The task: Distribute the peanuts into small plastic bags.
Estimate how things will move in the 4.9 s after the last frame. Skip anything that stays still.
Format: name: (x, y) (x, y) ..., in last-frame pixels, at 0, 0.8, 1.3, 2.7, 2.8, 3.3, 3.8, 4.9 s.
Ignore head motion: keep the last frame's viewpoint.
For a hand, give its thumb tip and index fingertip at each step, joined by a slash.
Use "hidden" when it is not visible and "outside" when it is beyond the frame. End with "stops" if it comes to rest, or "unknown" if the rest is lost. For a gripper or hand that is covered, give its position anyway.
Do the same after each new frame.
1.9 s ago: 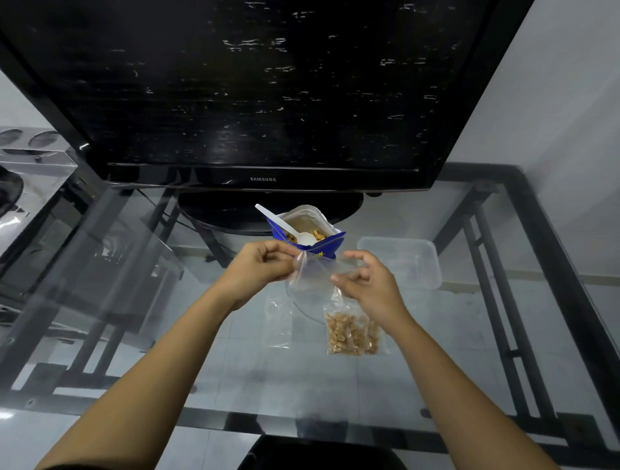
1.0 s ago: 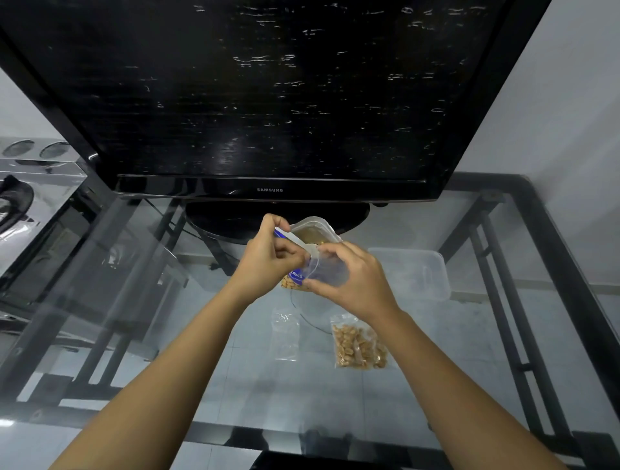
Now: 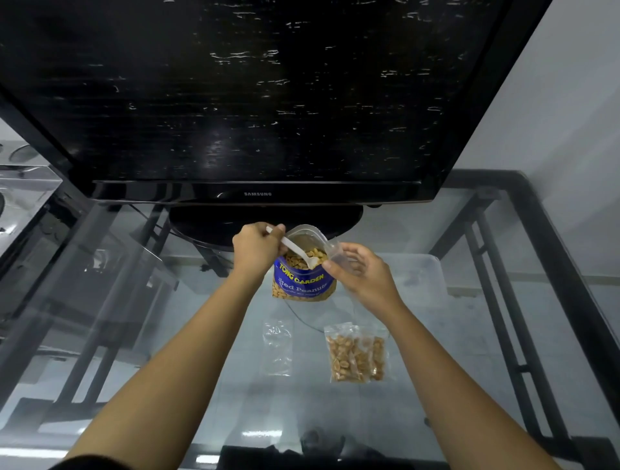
white plastic spoon: (294, 247) (265, 233) (300, 206) (270, 238) (267, 229) (308, 212) (290, 183) (285, 251)
small clear zip bag: (344, 257) (334, 251) (320, 247) (341, 253) (332, 252) (324, 248) (330, 249) (370, 355)
left hand: (277, 222)/(282, 235) (232, 211)/(239, 219) (289, 160)/(287, 176) (239, 215)/(246, 223) (233, 204)/(240, 213) (311, 173)/(308, 190) (283, 134)/(282, 155) (271, 330)/(274, 324)
right hand: (326, 261)/(336, 245) (314, 261)/(332, 238) (299, 248)/(320, 228) (319, 263)/(338, 239) (312, 263)/(333, 237) (299, 252)/(322, 225) (338, 252)/(339, 237) (358, 342)/(358, 321)

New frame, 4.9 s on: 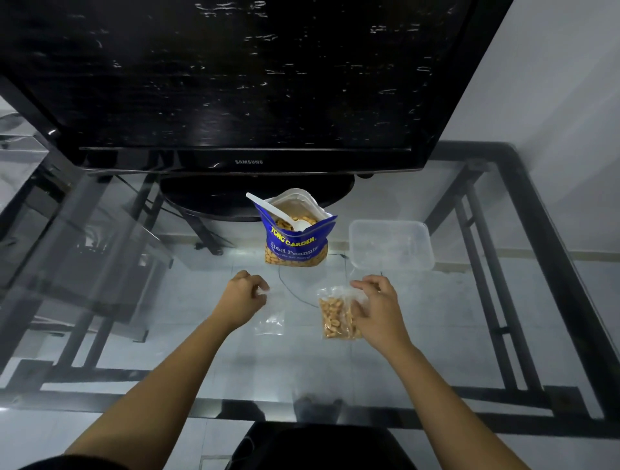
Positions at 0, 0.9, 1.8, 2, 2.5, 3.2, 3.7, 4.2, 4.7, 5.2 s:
white plastic spoon: (277, 212) (277, 212) (277, 212) (277, 212) (275, 203) (274, 215) (278, 212) (259, 191) (270, 171) (258, 194)
small clear zip bag: (270, 314) (309, 257) (302, 243) (310, 240) (324, 222) (323, 221) (330, 217) (320, 210) (311, 205) (315, 211)
left hand: (263, 292)/(266, 287) (286, 255)/(290, 244) (277, 240)/(267, 213) (260, 207)/(245, 202) (267, 177)/(269, 182) (259, 194)/(264, 198) (249, 192)/(256, 196) (226, 172)/(231, 172) (244, 143)/(252, 146) (231, 174)/(237, 176)
right hand: (346, 300)/(347, 282) (318, 260)/(331, 233) (283, 259)/(299, 224) (290, 249)/(305, 219) (306, 226)/(323, 208) (308, 226)/(326, 211) (314, 223)/(331, 208) (306, 221)/(321, 197) (293, 215)/(310, 194) (300, 218)/(314, 200)

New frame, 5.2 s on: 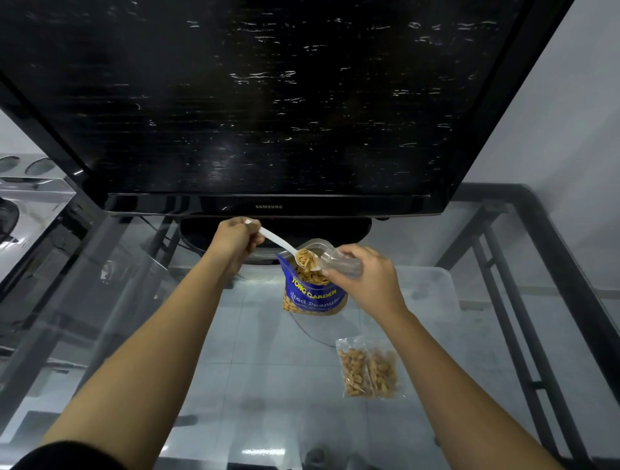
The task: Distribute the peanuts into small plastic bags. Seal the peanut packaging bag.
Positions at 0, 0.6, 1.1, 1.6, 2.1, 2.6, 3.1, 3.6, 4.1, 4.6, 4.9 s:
white plastic spoon: (280, 242) (306, 222) (294, 194) (308, 263) (298, 259) (279, 233) (325, 212) (284, 200) (255, 329) (261, 330) (265, 333)
small clear zip bag: (339, 263) (332, 257) (349, 254) (353, 266) (355, 267) (341, 263) (335, 257) (335, 267) (330, 367) stops
left hand: (254, 224)/(261, 226) (289, 192)/(293, 196) (274, 153)/(277, 160) (283, 241)/(288, 246) (263, 245)/(269, 247) (246, 215)/(251, 216) (320, 178)/(321, 183) (236, 178)/(244, 181) (254, 344)/(253, 334) (261, 372)/(262, 357) (272, 295)/(266, 270)
right hand: (325, 270)/(338, 251) (316, 264)/(329, 245) (331, 255)/(347, 237) (339, 270)/(352, 254) (339, 272)/(351, 256) (325, 270)/(340, 249) (314, 267)/(335, 237) (330, 282)/(338, 263) (331, 372)/(329, 346) (333, 368)/(333, 341) (353, 302)/(363, 274)

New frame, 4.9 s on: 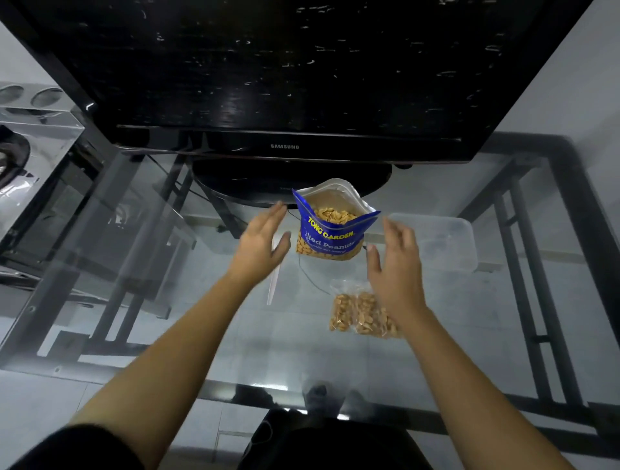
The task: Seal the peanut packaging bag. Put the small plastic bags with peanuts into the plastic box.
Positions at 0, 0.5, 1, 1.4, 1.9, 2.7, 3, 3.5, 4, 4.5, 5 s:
small clear zip bag: (341, 308) (341, 308) (341, 308) (341, 308) (341, 308) (343, 309) (343, 304) (353, 288) (363, 285) (314, 309) (312, 314)
left hand: (287, 234)/(281, 210) (297, 206)/(299, 197) (345, 206)/(346, 193) (346, 206)/(344, 199) (294, 205)/(294, 195) (335, 285)/(332, 280) (337, 285)/(337, 280) (349, 266)/(349, 268) (339, 263)/(331, 265) (310, 303)/(309, 310) (310, 305)/(296, 298)
right hand: (370, 244)/(384, 217) (372, 215)/(372, 209) (371, 212)/(373, 211) (372, 212)/(374, 209) (374, 213)/(376, 206) (357, 283)/(354, 276) (356, 287)/(357, 285) (358, 263)/(359, 265) (367, 256)/(366, 258) (389, 291)/(388, 274) (397, 305)/(398, 286)

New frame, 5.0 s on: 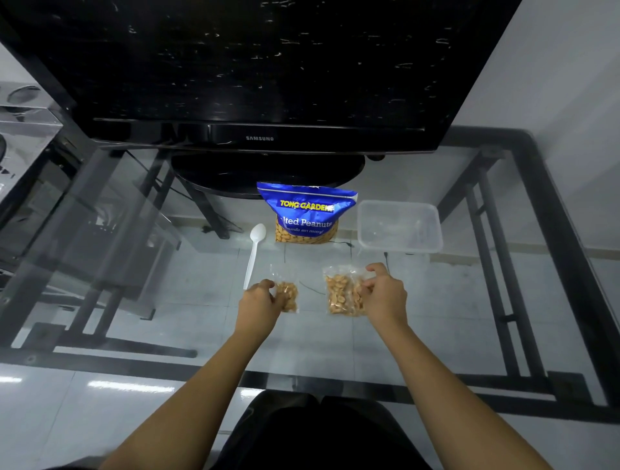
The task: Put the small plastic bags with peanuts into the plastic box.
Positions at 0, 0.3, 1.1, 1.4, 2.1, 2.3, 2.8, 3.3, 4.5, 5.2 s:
small clear zip bag: (360, 294) (364, 293) (346, 280) (341, 273) (312, 276) (299, 293) (298, 296) (304, 304) stops
small clear zip bag: (285, 295) (287, 296) (300, 301) stops
small clear bag of peanuts: (337, 291) (337, 291) (337, 291) (337, 291) (337, 291) (337, 291) (336, 289) (333, 281) (348, 264) (321, 297)
left hand: (284, 288)/(271, 282) (313, 273)/(312, 270) (343, 258)/(343, 258) (341, 254)/(340, 258) (314, 282)/(307, 278) (302, 293)/(295, 284) (292, 295)/(289, 285) (323, 262)/(326, 261) (328, 235)/(322, 240) (310, 294)/(308, 294)
right hand: (367, 284)/(368, 267) (363, 291)/(371, 272) (356, 255)/(355, 255) (352, 251)/(348, 254) (339, 252)/(335, 251) (340, 267)/(348, 257) (341, 269)/(342, 271) (349, 257)/(350, 252) (351, 230)/(349, 234) (356, 275)/(357, 265)

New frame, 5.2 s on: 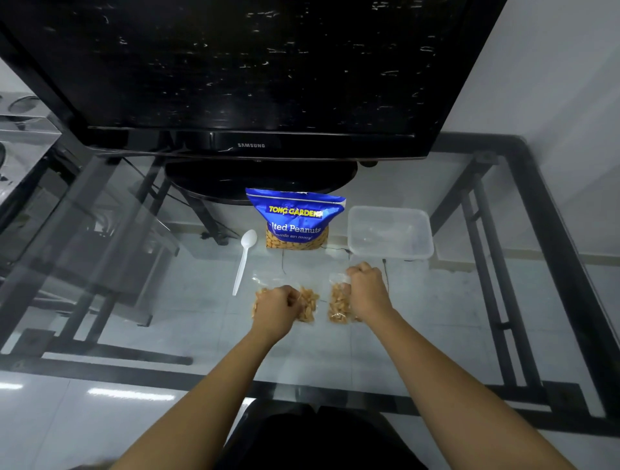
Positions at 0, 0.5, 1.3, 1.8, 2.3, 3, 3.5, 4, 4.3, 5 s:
small clear bag of peanuts: (340, 299) (338, 302) (331, 280) (342, 273) (327, 281) (318, 306) stops
small clear bag of peanuts: (356, 314) (356, 314) (356, 314) (356, 314) (356, 314) (353, 298) (342, 287) (347, 282) (346, 286) (336, 299)
left hand: (299, 301)/(297, 301) (323, 288)/(323, 277) (331, 248)/(330, 245) (328, 247)/(324, 254) (323, 286)/(317, 281) (317, 279)/(305, 273) (335, 259)/(339, 264) (337, 257)/(334, 262) (330, 262)/(328, 267) (328, 303)/(323, 306)
right hand: (346, 281)/(348, 271) (343, 284)/(342, 283) (344, 250)/(342, 250) (347, 243)/(346, 246) (355, 262)/(352, 262) (353, 297)/(354, 284) (356, 261)/(356, 258) (353, 255)/(351, 257) (354, 260)/(351, 263) (349, 279)/(353, 276)

